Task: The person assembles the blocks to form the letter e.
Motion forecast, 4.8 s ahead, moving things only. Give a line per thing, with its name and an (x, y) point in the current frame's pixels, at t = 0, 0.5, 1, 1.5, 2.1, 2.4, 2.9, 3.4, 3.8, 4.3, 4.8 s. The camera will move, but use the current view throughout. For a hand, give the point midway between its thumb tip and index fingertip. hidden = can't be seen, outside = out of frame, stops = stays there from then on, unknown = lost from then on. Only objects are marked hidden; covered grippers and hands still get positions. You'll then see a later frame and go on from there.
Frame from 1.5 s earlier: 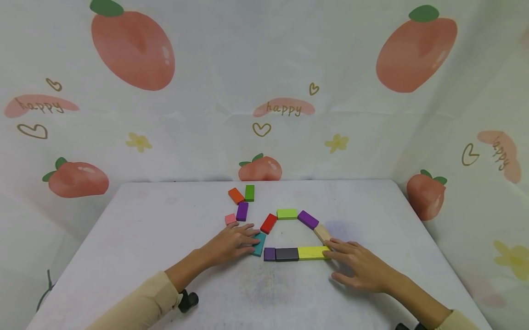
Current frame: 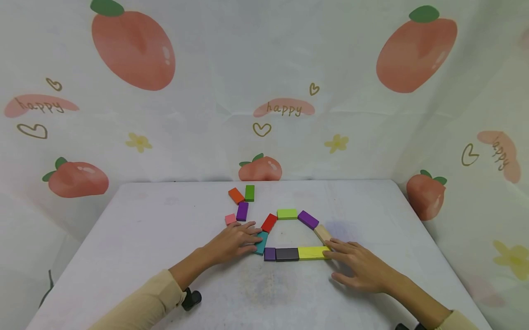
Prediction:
purple rectangular block: (242, 212) (242, 212) (242, 212) (243, 211) (244, 210) (245, 209) (244, 214) (240, 240) (238, 257) (241, 266) (249, 268)
left hand: (257, 246) (253, 235) (241, 213) (240, 215) (241, 214) (240, 212) (237, 218) (233, 245) (231, 264) (232, 272) (243, 277)

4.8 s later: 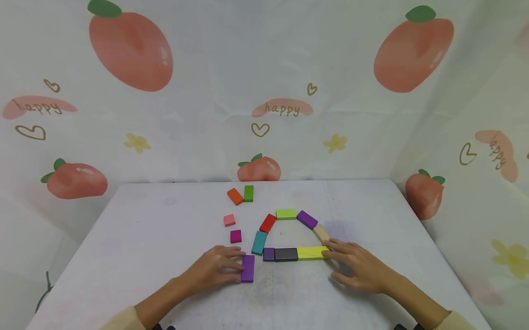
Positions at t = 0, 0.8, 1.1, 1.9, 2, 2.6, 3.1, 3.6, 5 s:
orange rectangular block: (236, 196) (236, 196) (236, 196) (236, 196) (236, 196) (236, 196) (236, 196) (236, 195) (248, 240)
left hand: (241, 277) (251, 278) (252, 278) (252, 279) (252, 276) (237, 216) (229, 197) (231, 199) (242, 243)

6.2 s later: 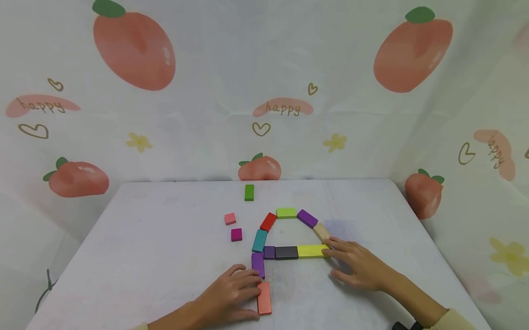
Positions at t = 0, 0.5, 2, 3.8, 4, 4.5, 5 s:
orange rectangular block: (264, 298) (266, 296) (270, 291) stops
left hand: (260, 308) (261, 303) (265, 301) (267, 302) (267, 298) (250, 217) (246, 195)

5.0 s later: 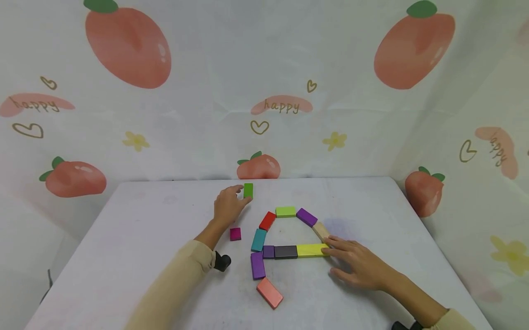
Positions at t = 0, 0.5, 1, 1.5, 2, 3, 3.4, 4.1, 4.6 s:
green rectangular block: (248, 191) (248, 191) (247, 196) (253, 205) (277, 246) (299, 303) (299, 304) stops
left hand: (245, 194) (248, 198) (244, 200) (248, 204) (273, 244) (297, 301) (297, 301) (290, 287) (239, 227)

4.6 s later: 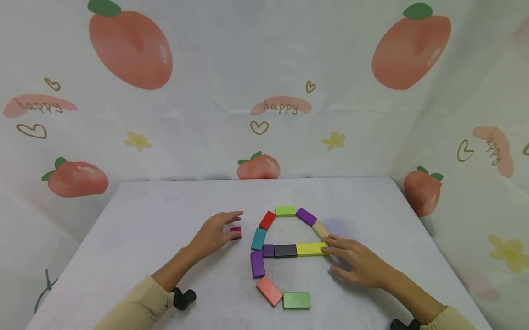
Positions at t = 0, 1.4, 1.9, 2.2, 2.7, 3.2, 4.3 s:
magenta square block: (236, 233) (286, 259) (314, 287) (318, 295) (319, 300) stops
left hand: (239, 226) (285, 258) (316, 289) (321, 299) stops

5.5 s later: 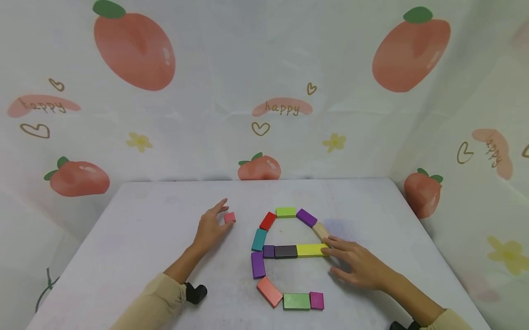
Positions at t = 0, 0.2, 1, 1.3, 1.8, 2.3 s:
pink square block: (230, 217) (230, 217) (275, 237) (302, 256) (330, 289) hidden
left hand: (227, 212) (225, 213) (274, 233) (303, 251) (331, 279) unknown

